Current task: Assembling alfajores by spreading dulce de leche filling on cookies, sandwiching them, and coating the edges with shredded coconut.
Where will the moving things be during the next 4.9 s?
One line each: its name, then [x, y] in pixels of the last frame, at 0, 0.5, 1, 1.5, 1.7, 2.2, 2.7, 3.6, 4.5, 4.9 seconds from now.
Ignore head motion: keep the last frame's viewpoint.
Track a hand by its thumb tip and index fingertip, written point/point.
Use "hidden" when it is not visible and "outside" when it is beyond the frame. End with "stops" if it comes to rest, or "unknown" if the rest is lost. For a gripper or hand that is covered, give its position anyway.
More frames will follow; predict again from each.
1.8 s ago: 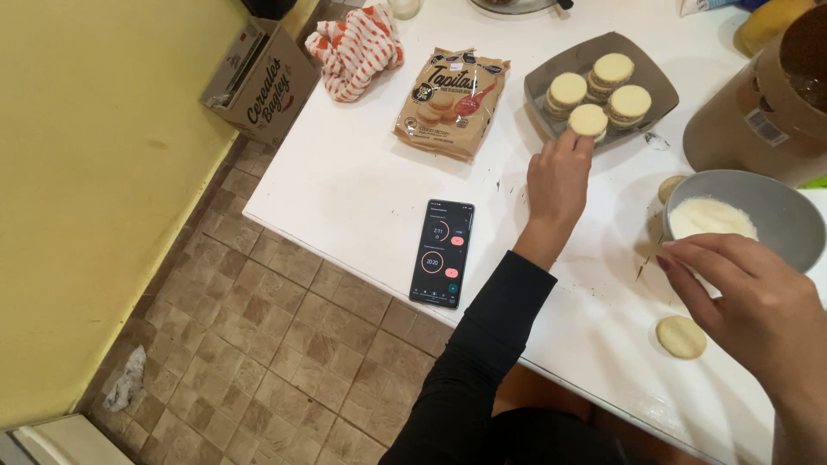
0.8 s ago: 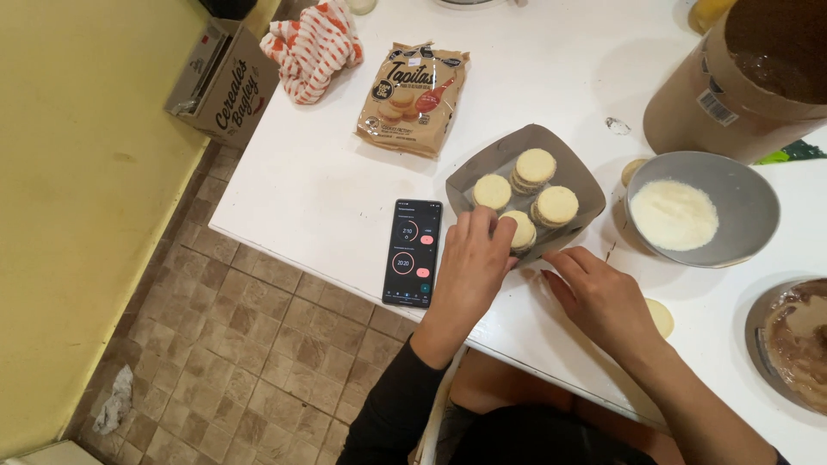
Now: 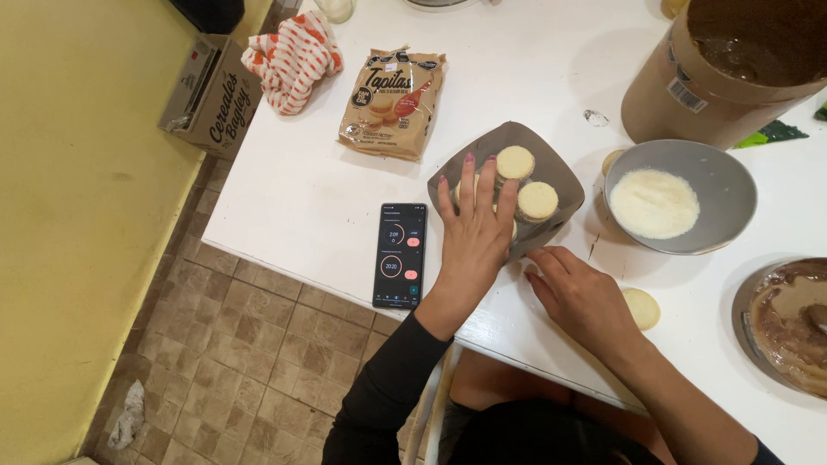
gray square tray: [507, 190] [507, 190] [507, 190] [507, 190] [507, 190] [507, 190] [508, 192] [501, 151] stops
black-handled spoon: [817, 318] [817, 318] [817, 318] [817, 318] [817, 318] [817, 318] [817, 318] [817, 318] [817, 318] outside
stack of alfajores: hidden hidden hidden [476, 214] [476, 214] [481, 214] [487, 213] [501, 175] stops
stack of alfajores: [536, 201] [536, 201] [536, 201] [545, 197] [537, 187] [527, 184] [531, 183] [515, 132] stops
stack of alfajores: [514, 164] [514, 164] [514, 164] [509, 163] [509, 155] [506, 153] [509, 154] [478, 122] stops
stack of alfajores: [467, 191] [465, 191] [462, 185] [463, 184] [463, 184] [466, 184] [469, 183] [466, 165] stops
left hand: [492, 238]/[510, 183] [491, 242]/[506, 180] [496, 240]/[500, 173] [537, 181]/[548, 154] [525, 176]/[535, 147] [500, 206]/[499, 163] [471, 260]/[420, 219] [555, 263]/[469, 199] [617, 323]/[649, 293] [663, 320]/[698, 286]
right hand: [535, 281]/[530, 257] [537, 280]/[529, 258] [535, 280]/[529, 260] [534, 280]/[534, 266] [537, 283]/[533, 266] [544, 289]/[542, 273] [588, 288]/[595, 241] [559, 232]/[553, 206] [813, 391]/outside outside

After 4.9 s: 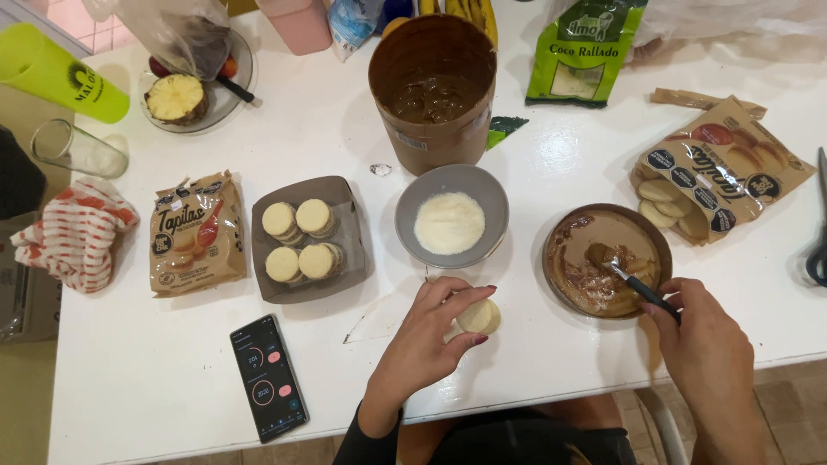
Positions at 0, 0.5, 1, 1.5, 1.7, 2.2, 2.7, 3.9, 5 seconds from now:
black-handled spoon: [629, 279] [634, 129] [523, 106] [435, 88] [404, 81] [420, 55] [430, 107] [498, 122] [487, 139]
round pale cookie: [474, 314] [360, 147] [344, 127] [324, 127] [316, 125] [313, 128] [360, 143] [376, 170] [388, 212]
left hand: [483, 333]/[493, 291] [376, 155]/[364, 125] [360, 134]/[348, 114] [346, 136]/[327, 116] [339, 136]/[320, 111] [328, 139]/[308, 110] [368, 171]/[366, 119] [358, 197]/[399, 139] [375, 241]/[409, 173]
right hand: [649, 305]/[667, 299] [689, 150]/[684, 122] [460, 58]/[470, 63] [415, 75]/[433, 86] [407, 64]/[412, 86] [454, 28]/[447, 41] [503, 101]/[476, 88] [584, 112]/[567, 103] [580, 86]/[551, 105]

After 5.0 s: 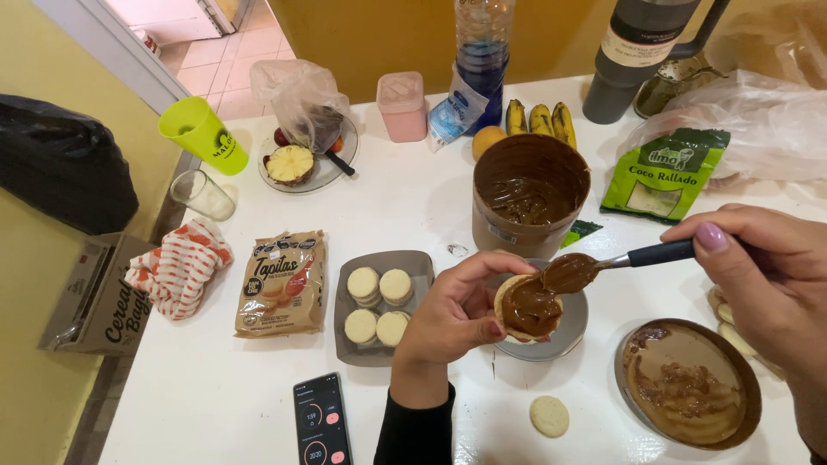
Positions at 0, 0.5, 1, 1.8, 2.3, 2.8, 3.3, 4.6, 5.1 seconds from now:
black-handled spoon: [620, 261] [608, 274] [663, 258] [779, 436] stops
round pale cookie: [527, 309] [518, 291] [518, 286] [550, 293] [594, 309] [591, 304] [602, 327] [593, 313] [609, 327]
round pale cookie: hidden hidden hidden hidden hidden [765, 353] [637, 332] [612, 311] [622, 317]
left hand: [505, 330]/[528, 272] [498, 314]/[519, 259] [501, 309]/[517, 255] [539, 316]/[537, 261] [581, 339]/[584, 278] [587, 334]/[583, 276] [609, 364]/[606, 298] [577, 313]/[592, 276] [591, 325]/[593, 276]
right hand: [701, 228]/[668, 237] [681, 234]/[651, 252] [777, 244]/[736, 242] [789, 401]/[793, 389] [734, 317]/[744, 325] [742, 361]/[813, 346] [624, 370]/[664, 331] [598, 340]/[633, 325] [614, 337]/[641, 315]

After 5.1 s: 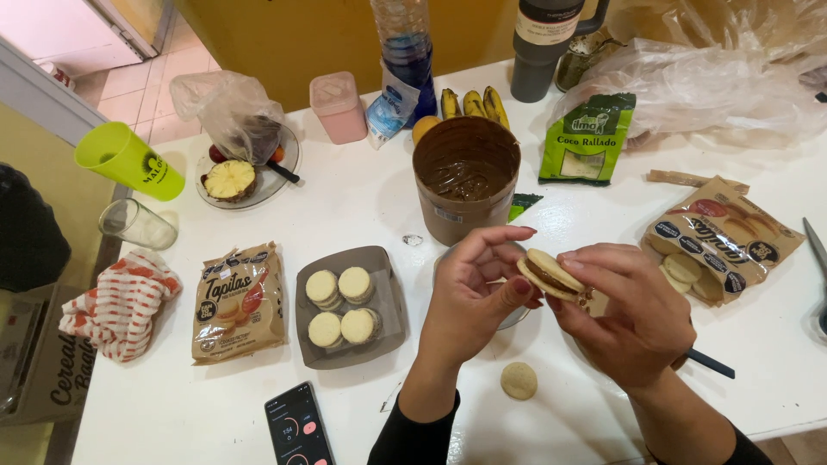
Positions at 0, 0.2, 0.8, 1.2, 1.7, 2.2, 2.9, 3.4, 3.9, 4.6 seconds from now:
black-handled spoon: [707, 362] [707, 362] [707, 362] [707, 362] [707, 362] [692, 337] hidden hidden hidden hidden
round pale cookie: [545, 280] [549, 282] [546, 273] [527, 260] [506, 240] [538, 265] [542, 292] [551, 292] [544, 271] [540, 252]
round pale cookie: [556, 269] [553, 268] [548, 257] [534, 250] [512, 231] [541, 253] [540, 281] [552, 277] [553, 261] [549, 242]
left hand: [527, 280]/[527, 237] [551, 298]/[545, 248] [540, 284]/[532, 255] [523, 265]/[516, 245] [501, 243]/[500, 226] [540, 274]/[527, 251] [552, 299]/[556, 273] [553, 304]/[549, 273] [539, 276]/[528, 252] [536, 254]/[540, 238]
right hand: [552, 289]/[571, 264] [560, 294]/[566, 261] [550, 285]/[563, 252] [561, 291]/[560, 241] [697, 365]/[741, 363] [710, 335]/[708, 329] [681, 305]/[687, 303] [704, 297]/[712, 297] [716, 310]/[726, 308] [695, 328]/[697, 328]

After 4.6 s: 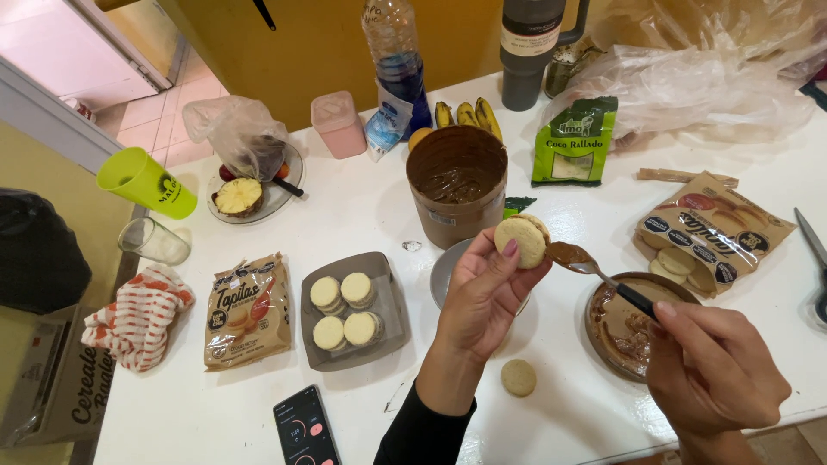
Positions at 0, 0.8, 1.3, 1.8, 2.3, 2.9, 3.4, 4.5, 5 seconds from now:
black-handled spoon: [612, 283] [621, 284] [624, 290] [626, 288] [606, 293] [593, 285] [568, 307] [664, 330] [666, 335]
round pale cookie: [519, 243] [525, 256] [530, 264] [536, 267] [522, 251] [519, 249] [511, 244] [472, 272] [476, 272]
round pale cookie: [527, 232] [533, 245] [536, 254] [543, 258] [531, 245] [529, 241] [520, 237] [472, 266] [476, 266]
left hand: [515, 244]/[520, 231] [529, 263]/[522, 242] [529, 264]/[528, 242] [534, 268]/[533, 246] [521, 251]/[525, 238] [524, 246]/[524, 234] [513, 241]/[514, 231] [443, 275]/[460, 274] [461, 269]/[466, 264]
right hand: [667, 307]/[668, 306] [672, 311]/[678, 307] [677, 312]/[681, 312] [681, 310]/[683, 312] [663, 319]/[657, 325] [650, 316]/[643, 320] [615, 339]/[609, 341] [706, 352]/[710, 343] [699, 352]/[700, 345]

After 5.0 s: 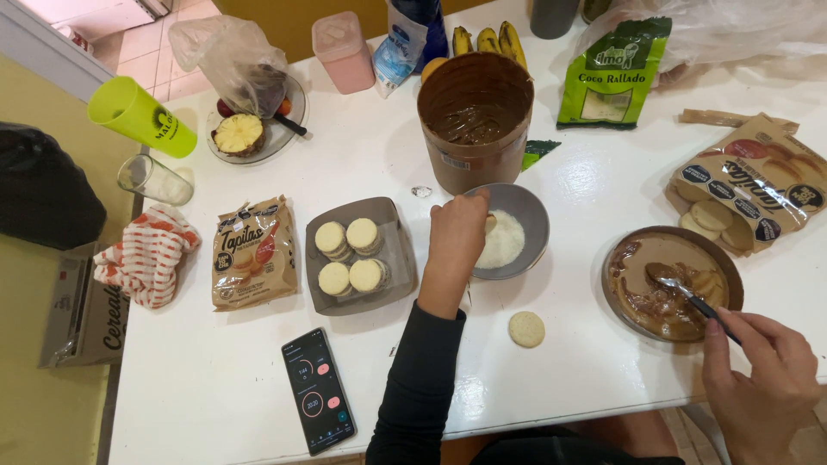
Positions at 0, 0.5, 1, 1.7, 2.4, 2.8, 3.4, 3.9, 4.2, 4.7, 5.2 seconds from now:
left hand: [472, 220]/[478, 214] [472, 226]/[476, 212] [458, 234]/[473, 208] [461, 231]/[477, 210] [452, 236]/[477, 213] [458, 233]/[477, 209] stops
right hand: [722, 315]/[725, 309] [690, 314]/[692, 312] [688, 314]/[686, 311] [679, 316]/[679, 313] [678, 317]/[677, 315] [675, 319]/[675, 317] [677, 321]/[676, 319] [674, 321]/[674, 319] [673, 324]/[674, 320] [670, 326]/[670, 323] [668, 325]/[665, 322]

